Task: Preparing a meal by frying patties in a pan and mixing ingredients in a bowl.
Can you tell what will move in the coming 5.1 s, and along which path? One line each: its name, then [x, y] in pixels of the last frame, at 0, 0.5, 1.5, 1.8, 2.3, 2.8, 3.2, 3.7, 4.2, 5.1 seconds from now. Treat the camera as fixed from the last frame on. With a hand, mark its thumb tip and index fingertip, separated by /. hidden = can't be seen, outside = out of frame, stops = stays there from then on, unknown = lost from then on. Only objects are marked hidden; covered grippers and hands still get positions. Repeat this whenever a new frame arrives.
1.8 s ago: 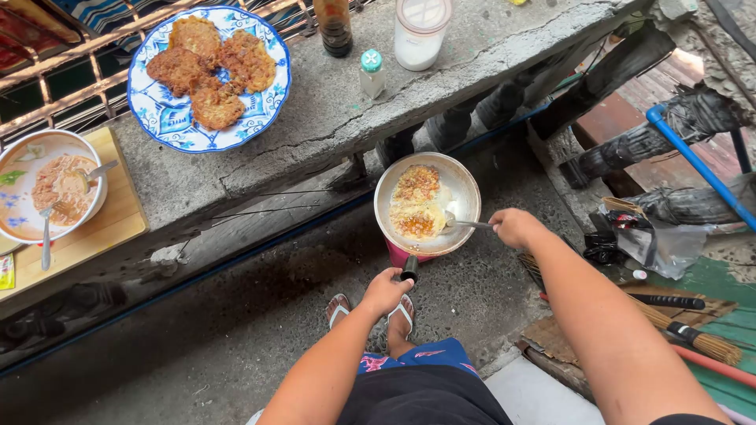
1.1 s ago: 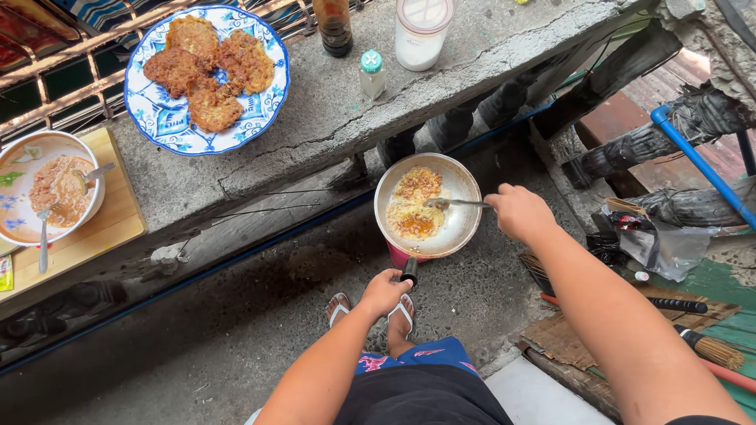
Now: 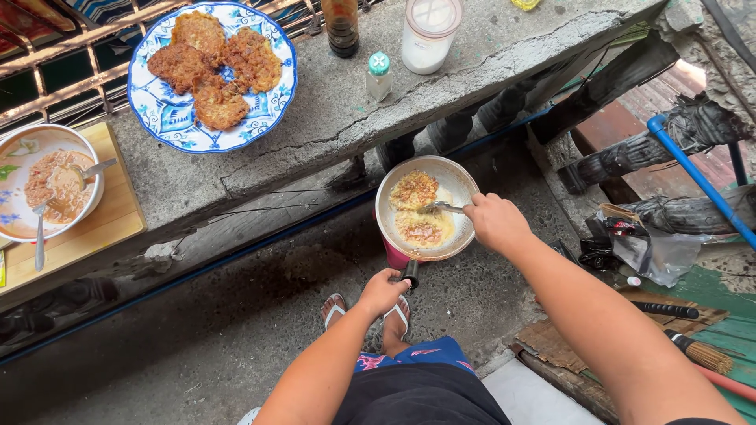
long metal serving spoon: [446, 208] [445, 206] [472, 229] [465, 233] [471, 221] [474, 229] [463, 233] [442, 249] stops
left hand: [409, 283]/[398, 275] [408, 282]/[398, 276] [406, 283]/[397, 276] [402, 284]/[394, 276] [394, 282]/[386, 275] [364, 261]/[359, 259] [344, 234]/[342, 238] [360, 215]/[362, 217] [380, 209]/[384, 209] [389, 214]/[393, 211]
right hand: [478, 221]/[471, 215] [475, 218]/[468, 213] [500, 230]/[501, 231] [488, 230]/[488, 228] [498, 228]/[501, 225] [499, 242]/[501, 248] [484, 259]/[486, 258] [449, 285]/[455, 282] [448, 284]/[456, 280] [453, 286]/[461, 283]

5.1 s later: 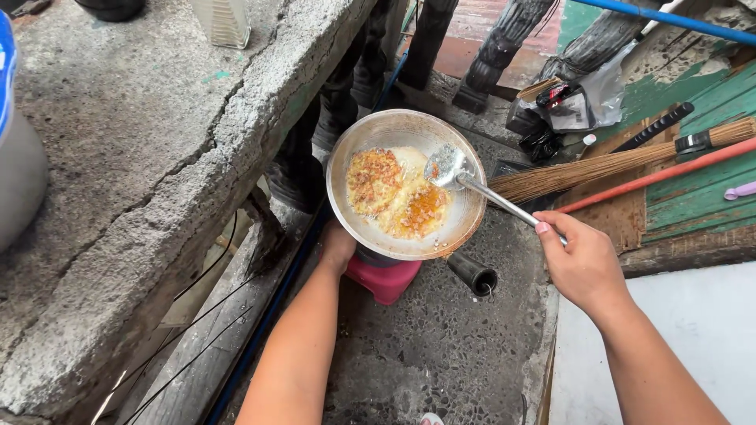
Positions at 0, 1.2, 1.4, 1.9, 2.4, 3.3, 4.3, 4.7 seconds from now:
long metal serving spoon: [487, 192] [491, 189] [492, 191] [492, 196] [508, 178] [486, 123] [444, 134] [449, 145]
left hand: [358, 218]/[357, 213] [357, 213]/[357, 209] [348, 230]/[350, 221] [326, 324]/[328, 331] [289, 363]/[296, 369] [356, 306]/[357, 316] outside outside
right hand: [541, 226]/[540, 216] [547, 224]/[545, 214] [550, 224]/[547, 213] [554, 229]/[547, 218] [565, 216]/[557, 211] [540, 149]/[532, 152] [499, 147]/[493, 149] [501, 163]/[495, 174]

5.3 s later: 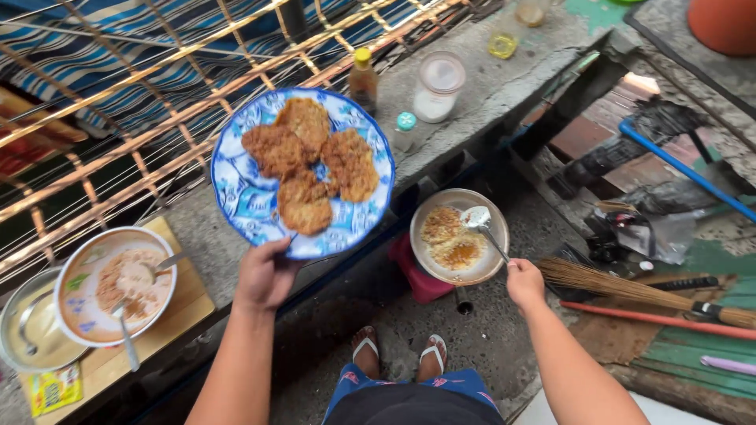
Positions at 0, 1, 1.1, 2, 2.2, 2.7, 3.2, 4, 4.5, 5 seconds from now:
long metal serving spoon: [490, 237] [493, 233] [492, 230] [483, 241] [488, 238] [472, 248] [482, 248] [470, 235] [458, 230] [465, 238]
blue floral plate of fried patties: [302, 174] [395, 275] [389, 277] [352, 215] [364, 235] [365, 262] [366, 259] [360, 263] stops
left hand: [284, 239]/[295, 213] [360, 333]/[356, 304] [357, 338]/[353, 310] [324, 276]/[320, 254] [330, 294]/[328, 273] [331, 318]/[329, 299] [333, 313]/[332, 295] [327, 317]/[326, 296] stops
right hand: [511, 262]/[509, 263] [516, 245]/[514, 245] [516, 244]/[513, 243] [506, 260]/[505, 259] [510, 254]/[510, 254] [497, 257]/[494, 258] [509, 263]/[503, 265] [494, 244]/[494, 245] [484, 236]/[485, 238] [495, 248]/[493, 250]

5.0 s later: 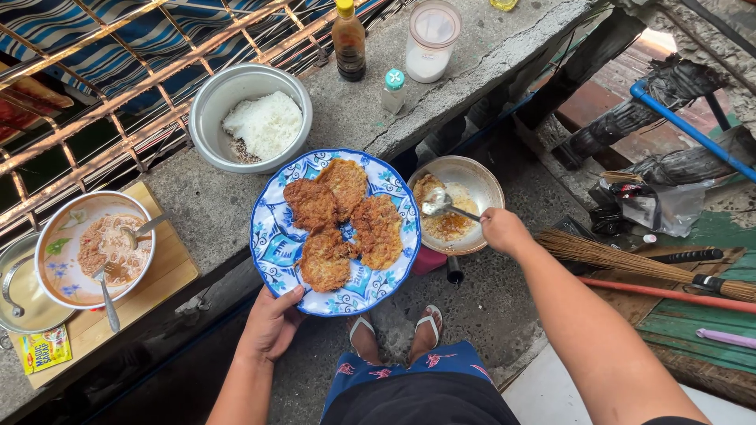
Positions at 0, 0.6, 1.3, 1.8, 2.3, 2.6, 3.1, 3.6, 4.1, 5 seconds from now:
long metal serving spoon: [455, 209] [484, 197] [489, 230] [493, 221] [495, 212] [495, 198] [502, 180] [485, 221] [481, 231] [488, 217]
blue floral plate of fried patties: [335, 233] [343, 235] [331, 235] [321, 250] [326, 249] [337, 243] [335, 237] [331, 239] [333, 239] [322, 239]
round frying patty: [450, 221] [450, 221] [442, 226] [441, 223] [445, 221] [453, 216] [452, 210] [442, 216] [436, 215] [446, 208]
left hand: [300, 287]/[301, 267] [308, 289]/[309, 267] [302, 288]/[300, 266] [297, 310]/[293, 290] [302, 308]/[298, 287] [311, 301]/[308, 279] [310, 296]/[306, 274] [308, 297]/[304, 275] [304, 296]/[303, 274] [292, 296]/[291, 274]
right hand: [485, 219]/[483, 221] [507, 212]/[508, 212] [518, 235]/[516, 232] [528, 219]/[523, 218] [533, 207]/[526, 206] [537, 196]/[530, 193] [544, 179]/[531, 172] [519, 225]/[517, 222] [512, 243]/[507, 242] [523, 220]/[520, 217]

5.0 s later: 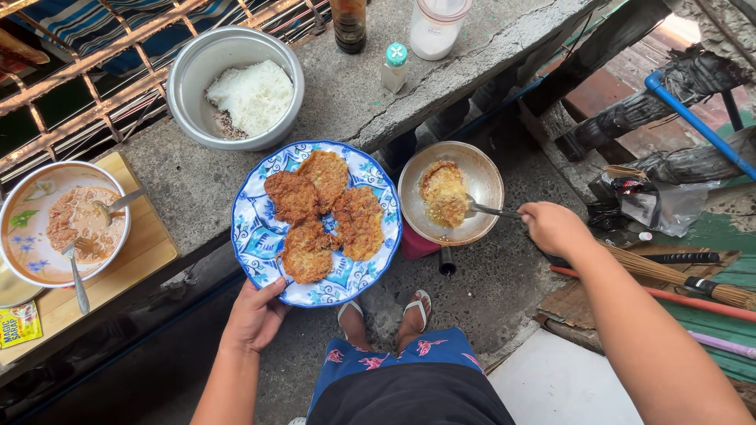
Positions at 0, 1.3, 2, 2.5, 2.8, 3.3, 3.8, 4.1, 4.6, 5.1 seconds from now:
long metal serving spoon: [489, 210] [457, 194] [456, 208] [472, 196] [463, 194] [468, 196] [456, 204] [470, 202] [486, 204] [485, 226]
blue floral plate of fried patties: [315, 223] [313, 227] [324, 226] [332, 225] [335, 223] [339, 223] [342, 219] [344, 219] stops
round frying patty: [446, 198] [425, 215] [432, 212] [446, 215] stops
left hand: [282, 280]/[283, 257] [279, 281]/[282, 259] [289, 280]/[290, 256] [295, 277]/[297, 255] [296, 276]/[298, 254] [299, 274]/[302, 253] [300, 270]/[303, 250] [302, 268]/[305, 247] [302, 262]/[306, 242] [298, 258]/[304, 239]
right hand: [525, 215]/[522, 212] [488, 200]/[486, 197] [496, 225]/[488, 217] [507, 214]/[500, 206] [499, 215]/[492, 206] [502, 217]/[494, 206] [493, 222]/[485, 213] [505, 223]/[499, 212] [514, 228]/[511, 222] [503, 256]/[505, 256]

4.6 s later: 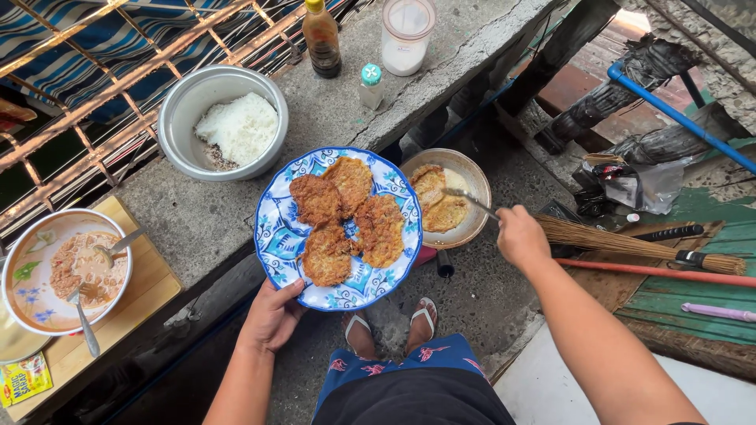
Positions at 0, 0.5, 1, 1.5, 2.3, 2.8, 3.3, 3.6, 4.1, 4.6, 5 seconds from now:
long metal serving spoon: [471, 201] [474, 222] [476, 225] [473, 241] [474, 245] [456, 236] [425, 224] [418, 225] [426, 233] [427, 253] [425, 251]
blue floral plate of fried patties: [338, 229] [336, 229] [319, 236] [318, 233] [313, 233] [197, 161] [161, 135] stops
left hand: [301, 281]/[303, 261] [297, 278]/[300, 259] [279, 278]/[286, 258] [277, 276]/[281, 257] [279, 285]/[279, 259] [193, 215]/[188, 191] [170, 185]/[157, 165] [163, 192]/[187, 199] [279, 255]/[280, 255] [296, 258]/[297, 260] [292, 259]/[293, 262]
right hand: [501, 221]/[498, 215] [496, 248]/[498, 249] [488, 260]/[490, 261] [482, 276]/[478, 277] [489, 279]/[483, 282] [466, 268]/[462, 269] [435, 258]/[430, 260] [428, 259]/[421, 261] [433, 269]/[426, 269] [431, 291]/[426, 290] [428, 289]/[425, 287]

